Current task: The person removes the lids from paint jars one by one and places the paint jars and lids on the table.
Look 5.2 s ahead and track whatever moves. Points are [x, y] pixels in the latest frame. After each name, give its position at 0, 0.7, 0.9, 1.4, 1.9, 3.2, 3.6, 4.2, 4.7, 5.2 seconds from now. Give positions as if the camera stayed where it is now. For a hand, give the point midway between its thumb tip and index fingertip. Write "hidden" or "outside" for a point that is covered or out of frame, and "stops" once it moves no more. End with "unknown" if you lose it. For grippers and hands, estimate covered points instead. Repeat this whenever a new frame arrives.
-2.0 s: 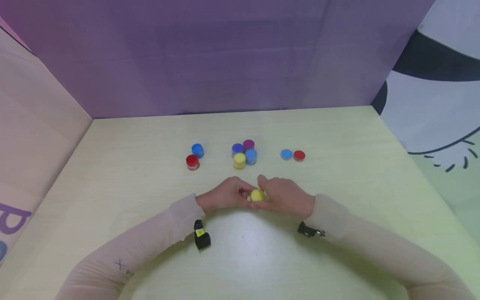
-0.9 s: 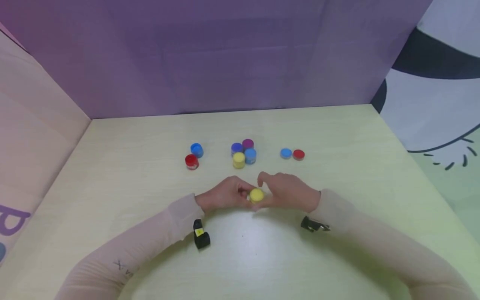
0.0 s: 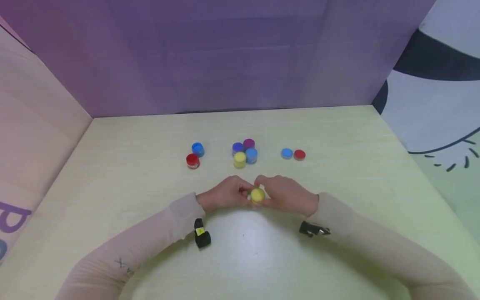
yellow paint jar: [257, 200] [257, 199] [257, 199] [256, 199] [257, 197] [215, 179] [202, 176] [195, 173] stops
yellow jar lid: [257, 194] [258, 194] [258, 194] [261, 190] [270, 183] [299, 164] [303, 165] stops
left hand: [260, 201] [260, 200] [260, 201] [261, 202] [261, 200] [220, 180] [204, 177] [198, 175] stops
right hand: [257, 197] [258, 199] [259, 198] [262, 192] [271, 184] [302, 165] [305, 165] [307, 165] [304, 164] [292, 165]

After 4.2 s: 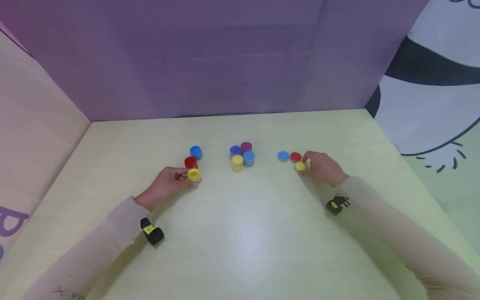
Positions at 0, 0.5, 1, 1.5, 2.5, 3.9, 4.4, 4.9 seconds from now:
light blue paint jar: [248, 162] [248, 162] [248, 162] [248, 162] [248, 162] [250, 166] [252, 177] [247, 191]
light blue jar lid: [248, 156] [248, 156] [248, 156] [248, 156] [248, 156] [251, 159] [252, 170] [247, 184]
left hand: [197, 178] [198, 178] [197, 178] [196, 177] [188, 182] [210, 193] [226, 193] [238, 193]
right hand: [303, 167] [300, 166] [288, 167] [281, 166] [252, 159] [252, 161] [253, 173] [249, 186]

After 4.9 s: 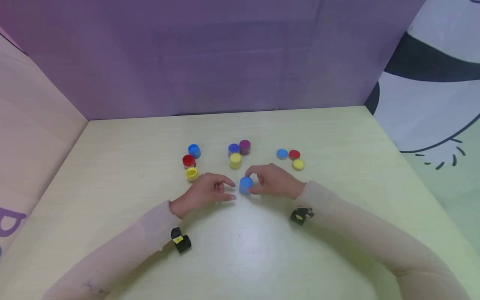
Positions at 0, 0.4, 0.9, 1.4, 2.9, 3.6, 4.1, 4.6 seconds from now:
left hand: [237, 191] [243, 190] [248, 189] [249, 189] [250, 192] stops

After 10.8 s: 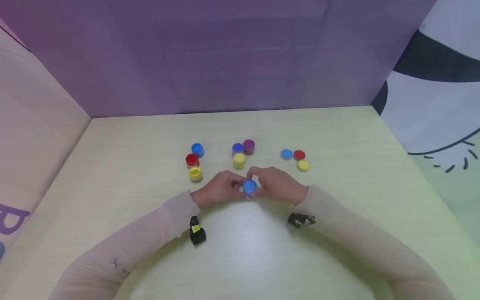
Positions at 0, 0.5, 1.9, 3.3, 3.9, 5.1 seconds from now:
light blue paint jar: [249, 192] [249, 191] [249, 192] [223, 185] [199, 184] [180, 172]
light blue jar lid: [250, 186] [249, 185] [251, 183] [285, 168] [289, 167] hidden
left hand: [253, 193] [252, 191] [254, 193] [227, 187] [203, 186] [183, 174]
right hand: [250, 188] [249, 189] [252, 184] [287, 170] [291, 168] [259, 166]

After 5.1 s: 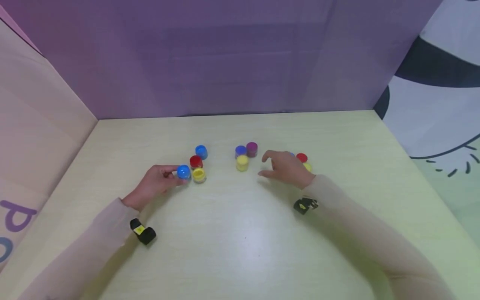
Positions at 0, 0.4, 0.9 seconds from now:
right hand: [262, 168] [253, 166] [249, 164]

